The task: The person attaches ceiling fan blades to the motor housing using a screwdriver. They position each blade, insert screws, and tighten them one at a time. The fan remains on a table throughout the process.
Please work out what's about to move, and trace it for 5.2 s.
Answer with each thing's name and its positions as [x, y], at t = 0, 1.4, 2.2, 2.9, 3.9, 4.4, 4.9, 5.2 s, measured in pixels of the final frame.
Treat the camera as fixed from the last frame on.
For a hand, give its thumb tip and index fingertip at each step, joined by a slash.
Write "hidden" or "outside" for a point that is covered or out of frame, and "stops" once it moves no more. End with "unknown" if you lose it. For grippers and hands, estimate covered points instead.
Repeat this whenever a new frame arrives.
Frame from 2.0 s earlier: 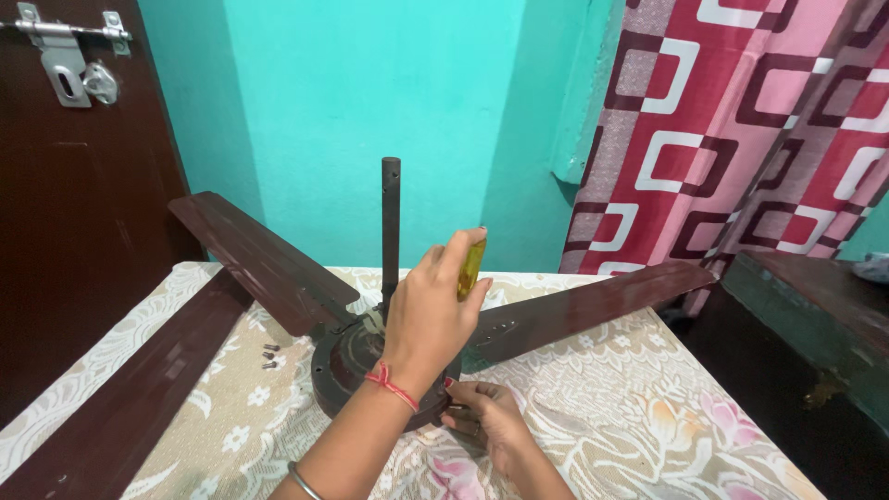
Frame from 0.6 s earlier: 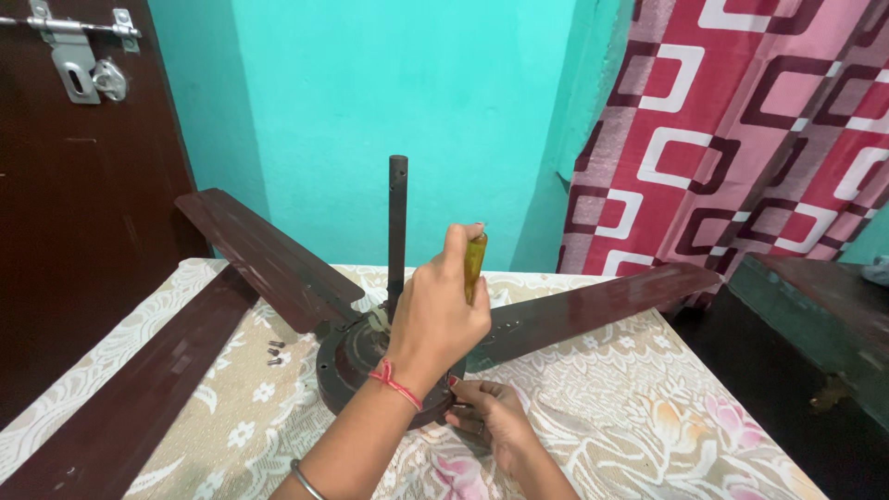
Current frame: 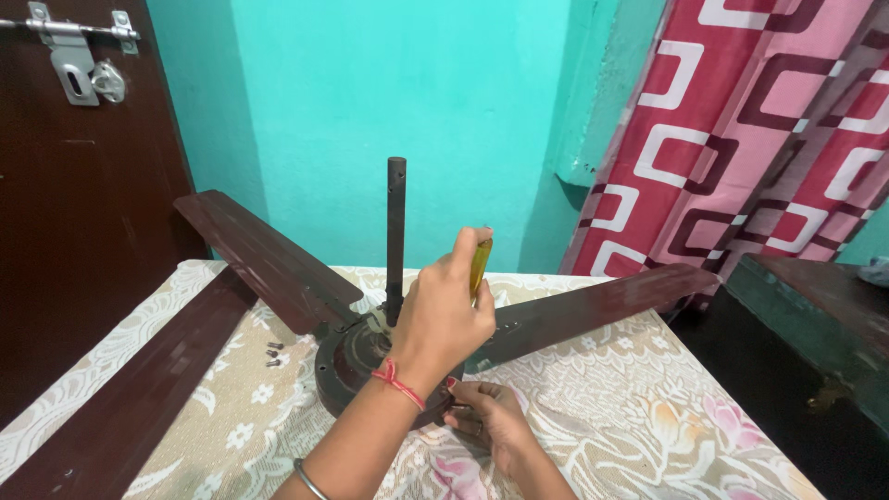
yellow-handled screwdriver: [475, 278] [472, 277] [468, 451] [434, 497] stops
small metal nut: hidden hidden hidden hidden hidden [433, 381] [437, 384] [451, 382]
left hand: [486, 281]/[483, 232] [483, 292]/[478, 226] [444, 459]/[457, 425] [448, 389]/[448, 382] [433, 381]/[433, 368] [422, 386]/[424, 377] [421, 383]/[426, 377] [410, 374]/[416, 370]
right hand: [457, 386]/[454, 394] [458, 385]/[455, 394] [464, 391]/[456, 390] [469, 373]/[457, 392] [464, 374]/[456, 366] [441, 392]/[436, 380] [440, 399]/[444, 381] [447, 392]/[454, 377]

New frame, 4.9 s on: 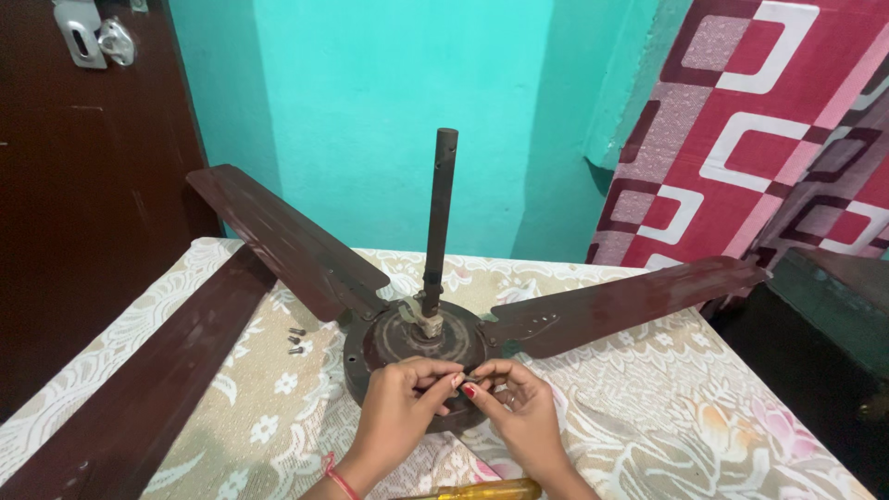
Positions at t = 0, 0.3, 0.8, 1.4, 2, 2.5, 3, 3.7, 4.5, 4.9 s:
small dark bolt: [461, 378] [455, 370] [285, 355] [272, 382] [267, 382] [267, 382] [272, 381] [280, 380] stops
small metal nut: [469, 378] [482, 375] [477, 377] hidden hidden [285, 370] [296, 369] stops
left hand: [456, 377]/[460, 371] [443, 367]/[448, 362] [278, 359]/[279, 354] [265, 367]/[266, 363] [259, 367]/[260, 366] [259, 364]/[259, 363] [281, 354]/[279, 354] [427, 375]/[369, 328] [407, 371]/[375, 326] [437, 400]/[380, 325]
right hand: [472, 393]/[476, 375] [479, 386]/[486, 370] [476, 391]/[481, 373] [434, 387]/[430, 369] [294, 358]/[282, 355] [292, 356]/[283, 352] [387, 425]/[386, 398] [444, 433]/[442, 395] [470, 405]/[483, 356] [476, 420]/[504, 352]

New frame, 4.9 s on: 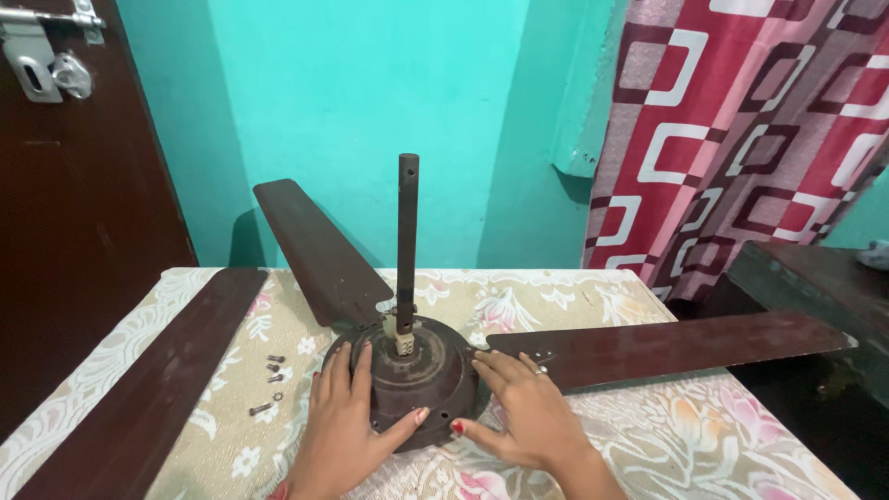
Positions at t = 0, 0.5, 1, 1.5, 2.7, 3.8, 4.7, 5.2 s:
yellow-handled screwdriver: outside outside [470, 499] [477, 293] [480, 283] [484, 288] [487, 278] [489, 274]
left hand: [420, 413]/[360, 344] [399, 400]/[368, 357] [455, 499]/[454, 485] [480, 303]/[468, 235] [488, 298]/[480, 223] [497, 300]/[496, 227] [504, 277]/[496, 228] [508, 278]/[500, 229]
right hand: [459, 429]/[483, 360] [480, 431]/[479, 380] [495, 421]/[485, 362] [493, 420]/[488, 358] [497, 418]/[489, 358] [518, 428]/[491, 364] [505, 427]/[476, 364] [502, 423]/[476, 362]

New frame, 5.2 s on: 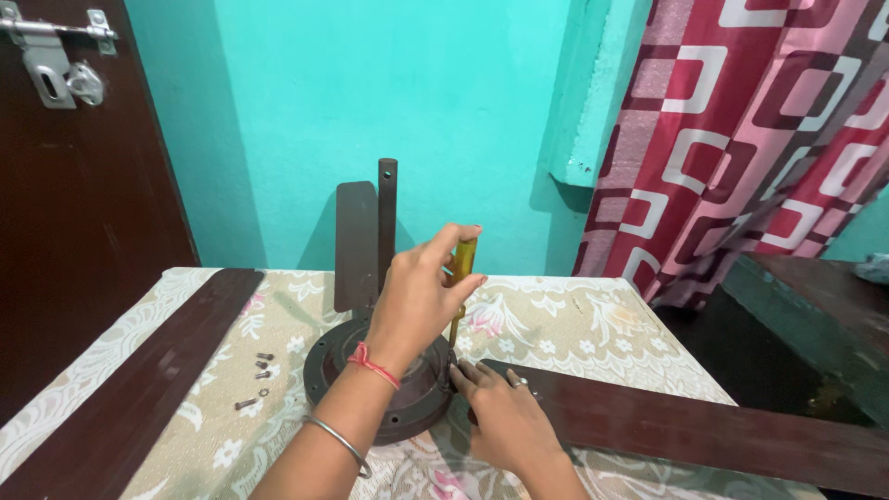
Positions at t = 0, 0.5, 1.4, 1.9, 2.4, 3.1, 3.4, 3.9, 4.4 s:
yellow-handled screwdriver: [461, 275] [455, 292] [462, 268] [464, 266] [456, 266] [472, 267] [470, 267] [451, 269] [449, 272]
left hand: [482, 279]/[474, 231] [479, 262]/[472, 226] [490, 258]/[480, 233] [490, 260]/[478, 235] [476, 256]/[469, 226] [494, 259]/[487, 230] [495, 264]/[481, 234] [472, 270]/[451, 230] [469, 282]/[453, 238]
right hand: [482, 425]/[458, 364] [482, 426]/[456, 363] [485, 423]/[457, 363] [487, 421]/[456, 363] [489, 419]/[456, 363] [478, 416]/[454, 364] [473, 417]/[453, 365] [481, 417]/[456, 366] [483, 407]/[448, 362]

